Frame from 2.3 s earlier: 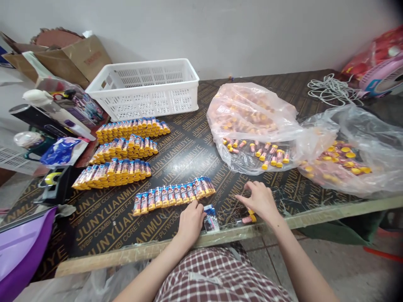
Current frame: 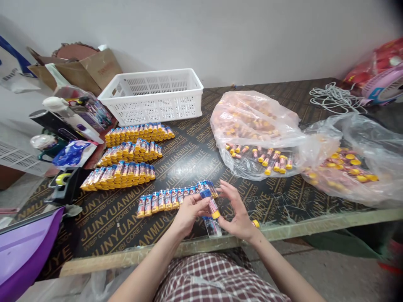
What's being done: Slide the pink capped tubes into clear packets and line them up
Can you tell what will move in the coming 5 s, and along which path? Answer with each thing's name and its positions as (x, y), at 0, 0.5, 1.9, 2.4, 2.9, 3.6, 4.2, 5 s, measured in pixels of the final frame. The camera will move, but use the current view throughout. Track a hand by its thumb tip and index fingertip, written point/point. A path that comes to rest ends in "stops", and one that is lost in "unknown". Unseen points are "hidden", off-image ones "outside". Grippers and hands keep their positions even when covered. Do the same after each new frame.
pink tube with yellow cap: (213, 207) (216, 215) (212, 191) (212, 191) (212, 191) hidden hidden hidden
clear packet with blue top: (210, 202) (214, 210) (211, 190) (211, 189) (211, 189) hidden hidden hidden
pink tube with yellow cap: (255, 223) (255, 223) (255, 223) (249, 222) (235, 201) (213, 193) (206, 204) (212, 215)
clear packet with blue top: hidden hidden (213, 222) (213, 222) (212, 216) (197, 190) (207, 197) (214, 210)
left hand: (213, 199)/(214, 202) (218, 208)/(219, 209) (206, 202)/(204, 207) (205, 216)/(205, 220) (208, 212)/(205, 212) (189, 183)/(188, 188) (205, 192)/(205, 188) (216, 202)/(217, 205)
right hand: (220, 214)/(221, 188) (221, 224)/(216, 193) (221, 191)/(222, 178) (248, 227)/(251, 223) (238, 204)/(238, 203) (225, 204)/(223, 196) (219, 210)/(215, 193) (219, 224)/(214, 192)

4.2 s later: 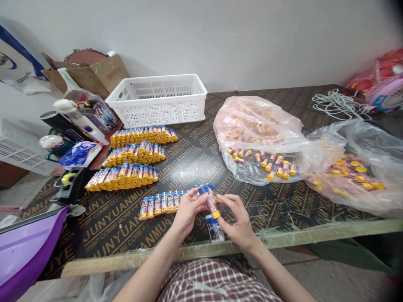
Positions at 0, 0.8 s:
pink tube with yellow cap: (213, 206) (218, 219)
clear packet with blue top: (210, 200) (217, 214)
left hand: (209, 195)/(208, 191) (220, 205)/(220, 209)
right hand: (222, 214)/(218, 196) (222, 228)/(218, 196)

